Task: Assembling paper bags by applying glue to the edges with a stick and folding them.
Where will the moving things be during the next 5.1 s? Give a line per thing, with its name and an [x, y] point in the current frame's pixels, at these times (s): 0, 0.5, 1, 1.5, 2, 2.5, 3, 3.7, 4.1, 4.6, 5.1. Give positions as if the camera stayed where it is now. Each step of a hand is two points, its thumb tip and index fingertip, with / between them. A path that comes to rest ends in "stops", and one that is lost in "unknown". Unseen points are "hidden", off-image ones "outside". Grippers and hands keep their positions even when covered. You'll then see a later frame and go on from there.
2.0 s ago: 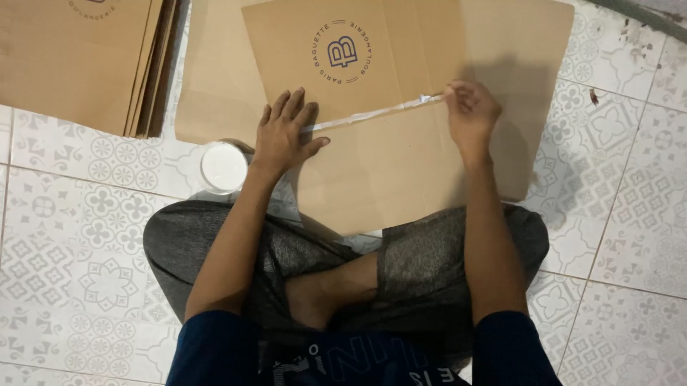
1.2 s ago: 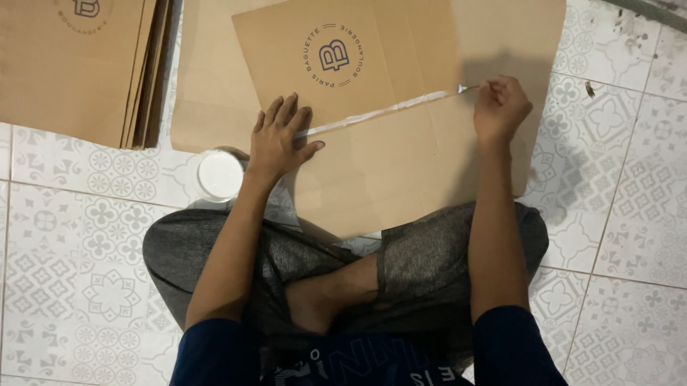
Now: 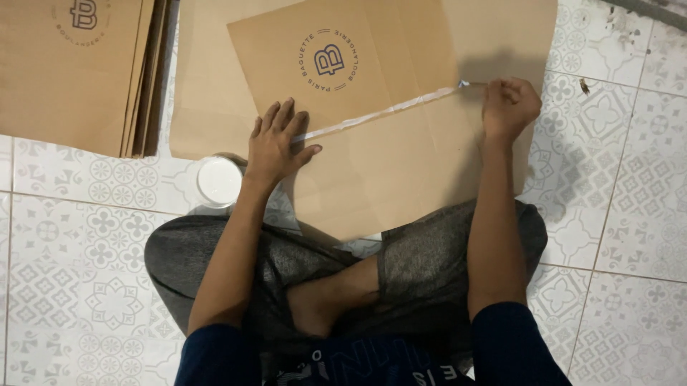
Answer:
thin glue stick applicator: [477, 84] [334, 110] [210, 148] [206, 150] [210, 148] [238, 136] [402, 103] [407, 105] [404, 107] [395, 106] [371, 114]
left hand: [319, 150]/[304, 114] [208, 129]/[196, 118] [209, 150]/[216, 145] [206, 151]/[211, 149] [201, 153]/[207, 149] [203, 150]/[206, 143] [271, 144]/[262, 118] [304, 157]/[296, 121] stops
right hand: [498, 83]/[503, 80] [350, 101]/[356, 96] [211, 147]/[211, 141] [206, 149]/[205, 145] [210, 145]/[211, 140] [243, 123]/[251, 116] [421, 94]/[427, 93] [412, 96]/[416, 95] [408, 98]/[412, 98] [406, 101]/[411, 97] [376, 106]/[381, 106]

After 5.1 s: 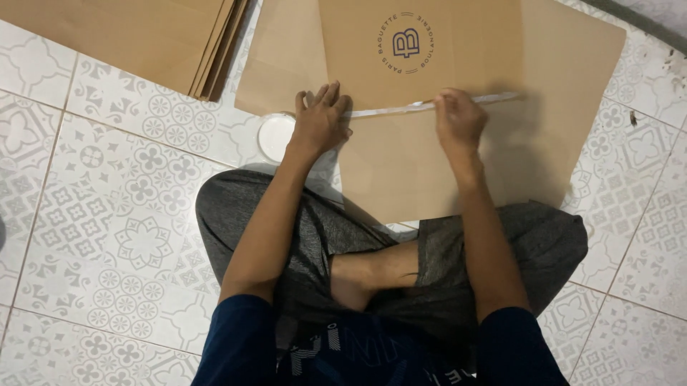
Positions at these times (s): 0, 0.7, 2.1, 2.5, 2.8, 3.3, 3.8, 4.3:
thin glue stick applicator: [429, 102] [478, 98] [494, 95] [508, 94] [532, 89] [529, 91] [461, 95] [462, 94]
right hand: [437, 95]/[442, 95] [485, 96]/[487, 94] [510, 93]/[509, 90] [518, 88]/[515, 90] [551, 88]/[556, 84] [544, 90]/[547, 86] [473, 94]/[476, 91] [471, 92]/[473, 97]

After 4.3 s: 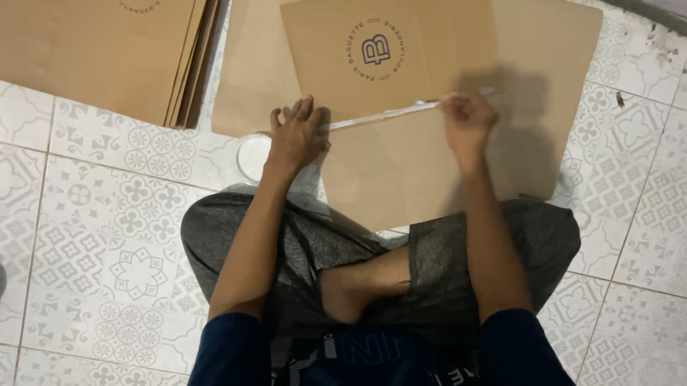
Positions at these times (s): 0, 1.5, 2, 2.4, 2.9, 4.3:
thin glue stick applicator: [433, 102] [383, 116] [382, 117] [384, 115] [396, 108] [361, 119]
right hand: [442, 98]/[444, 103] [394, 114]/[400, 108] [393, 115]/[399, 106] [395, 115]/[402, 106] [405, 106]/[416, 96] [366, 117]/[370, 114]

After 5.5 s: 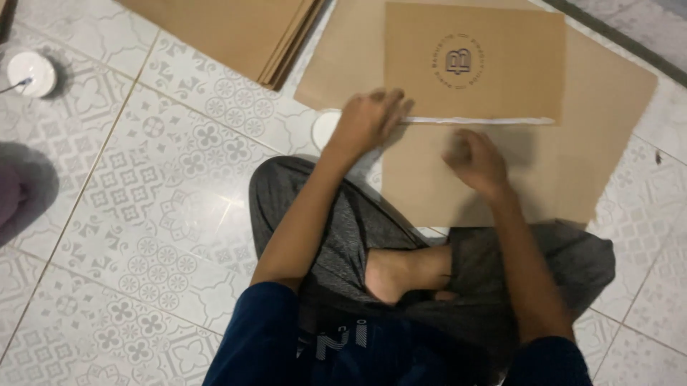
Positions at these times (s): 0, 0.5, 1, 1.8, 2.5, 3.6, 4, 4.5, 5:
brown printed paper bag: [470, 115] [472, 111] [463, 103] [493, 76] [491, 84] [481, 82] stops
left hand: [396, 115]/[402, 95] [400, 152]/[389, 111] [369, 110]/[371, 97] [405, 134]/[398, 92] [467, 137]/[479, 109] [442, 132]/[458, 108] [461, 146]/[477, 116] [467, 144]/[476, 111] [464, 136]/[472, 110]
right hand: [446, 157]/[458, 136] [541, 160]/[568, 154] [541, 166]/[557, 152] [465, 148]/[468, 123] [474, 130]/[477, 104] [506, 140]/[532, 124] [474, 138]/[478, 110] [473, 140]/[479, 111] [473, 134]/[476, 111]

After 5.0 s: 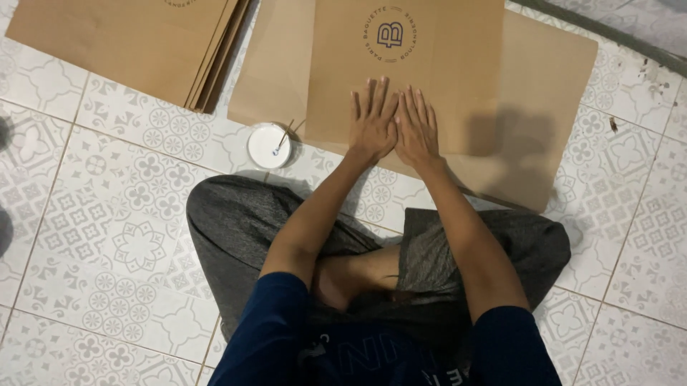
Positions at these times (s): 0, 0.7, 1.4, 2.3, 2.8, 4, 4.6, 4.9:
left hand: [393, 120]/[399, 92] [391, 119]/[397, 93] [393, 119]/[398, 92] [345, 114]/[316, 83] [349, 114]/[307, 79] [333, 109]/[309, 78] [353, 112]/[311, 70] [351, 113]/[346, 81]
right hand: [399, 117]/[400, 93] [407, 121]/[411, 96] [474, 118]/[512, 109] [382, 115]/[391, 91] [359, 105]/[360, 85] [317, 92]/[313, 70] [387, 117]/[392, 86] [385, 118]/[387, 88]

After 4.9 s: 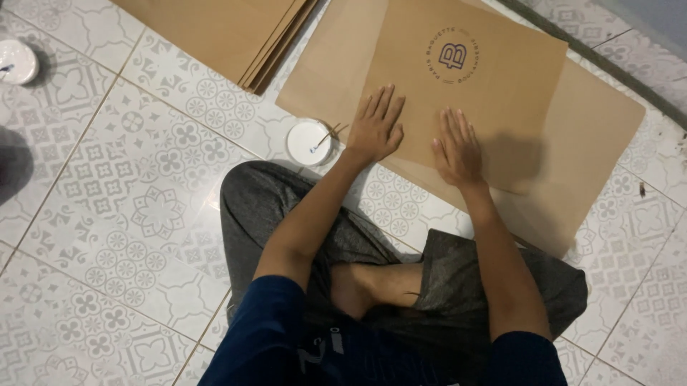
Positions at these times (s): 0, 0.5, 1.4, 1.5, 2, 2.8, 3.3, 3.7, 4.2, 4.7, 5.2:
left hand: [400, 128]/[401, 95] [391, 111]/[390, 82] [398, 120]/[384, 90] [398, 119]/[382, 90] [391, 116]/[383, 90] [398, 116]/[388, 88] [493, 163]/[504, 140] [490, 159]/[497, 136] [410, 131]/[398, 96] [411, 129]/[380, 87] [427, 139]/[433, 110]
right hand: [434, 140]/[441, 111] [391, 121]/[393, 93] [503, 166]/[520, 142] [501, 165]/[515, 141] [392, 128]/[394, 106] [503, 162]/[522, 142] [515, 159]/[527, 139] [519, 160]/[529, 140] [516, 158]/[527, 139] [463, 144]/[469, 125] [423, 138]/[441, 108]

